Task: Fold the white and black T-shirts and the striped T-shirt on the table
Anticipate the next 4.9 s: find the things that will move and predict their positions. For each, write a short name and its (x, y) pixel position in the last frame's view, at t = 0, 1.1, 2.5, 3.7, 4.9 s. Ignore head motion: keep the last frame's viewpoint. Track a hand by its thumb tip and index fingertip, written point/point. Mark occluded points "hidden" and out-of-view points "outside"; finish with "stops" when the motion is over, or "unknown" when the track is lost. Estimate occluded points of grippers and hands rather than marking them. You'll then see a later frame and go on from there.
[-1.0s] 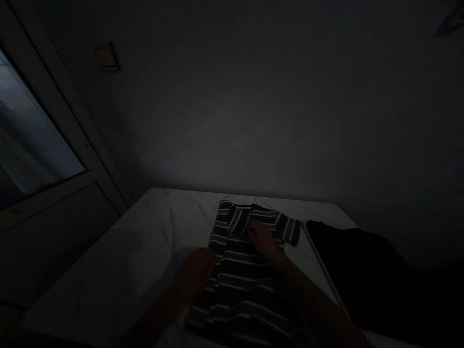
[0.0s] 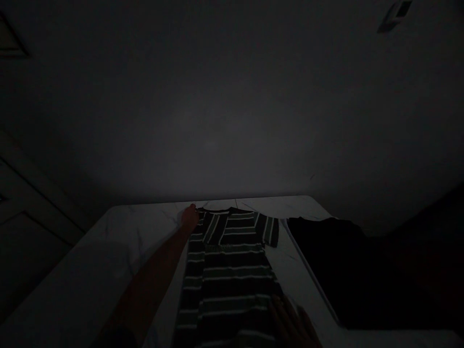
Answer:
striped T-shirt: (231, 276) (241, 286) (237, 278) (239, 278) (239, 283)
left hand: (197, 211)/(196, 210) (197, 229)/(190, 232) (211, 235)/(211, 223) outside outside

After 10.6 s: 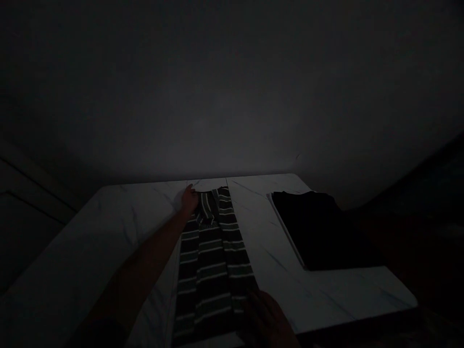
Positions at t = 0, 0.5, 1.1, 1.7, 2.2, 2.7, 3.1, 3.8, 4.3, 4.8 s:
striped T-shirt: (211, 256) (212, 247) (211, 235) (211, 235) (213, 242) (214, 255) (213, 255) (215, 254) stops
left hand: (199, 193)/(197, 185) (208, 210)/(210, 202) (208, 210)/(209, 201) (210, 213)/(208, 202) (211, 214)/(210, 203) (218, 237)/(220, 232) (232, 249)/(235, 237) (227, 251)/(223, 248) (225, 254)/(225, 256) (248, 339)/(244, 308)
right hand: (246, 329)/(241, 304) (233, 202)/(229, 199) (213, 188)/(216, 191) (214, 189)/(220, 189) (218, 202)/(218, 192) (245, 253)/(242, 240) (249, 318)/(247, 303) (245, 247)/(237, 242) (231, 225)/(226, 215) (228, 235)/(224, 223)

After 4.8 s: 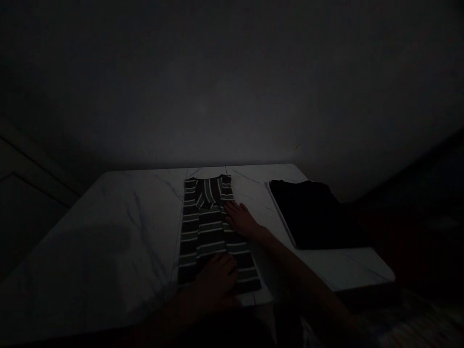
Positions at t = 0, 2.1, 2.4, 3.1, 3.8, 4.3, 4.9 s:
striped T-shirt: (213, 232) (210, 237) (206, 216) (207, 212) stops
right hand: (226, 218)/(223, 208) (258, 266)/(251, 256) (226, 188)/(225, 190) (227, 185)/(227, 184) (208, 201)/(210, 189) (214, 198)/(218, 186) (210, 219)/(209, 205)

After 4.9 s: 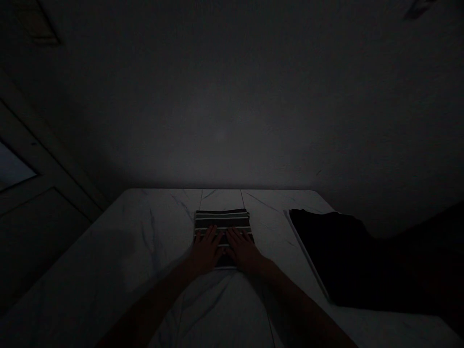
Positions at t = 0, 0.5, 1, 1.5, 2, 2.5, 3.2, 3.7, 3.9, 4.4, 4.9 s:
striped T-shirt: (223, 238) (223, 238) (222, 238) (223, 237) (222, 238) (221, 238) (379, 295) (340, 244) (339, 242) (343, 243) (349, 245)
left hand: (221, 248)/(223, 232) (211, 237)/(210, 225) (198, 210)/(197, 213) (198, 209)/(198, 207) (207, 215)/(205, 208) (207, 211)/(205, 211) (351, 260)/(332, 248) unknown
right hand: (224, 249)/(223, 232) (235, 237)/(236, 225) (245, 210)/(245, 212) (248, 210)/(248, 209) (237, 216)/(238, 206) (242, 213)/(245, 210) outside (371, 217)/(374, 212) (363, 222)/(365, 220) (379, 242)/(374, 244) (388, 245)/(382, 248)

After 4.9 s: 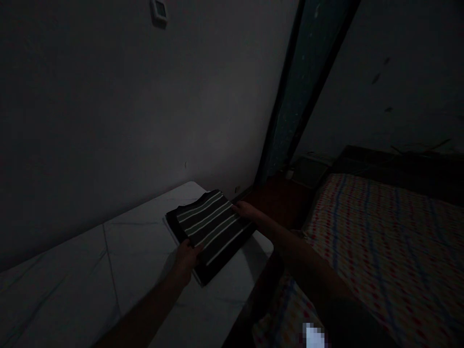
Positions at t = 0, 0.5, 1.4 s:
striped T-shirt: (212, 224) (210, 226) (209, 234)
left hand: (206, 242)/(197, 239) (195, 240)/(187, 233) (208, 222)/(202, 212)
right hand: (231, 207)/(231, 210) (234, 207)/(234, 203) (209, 216)/(212, 202)

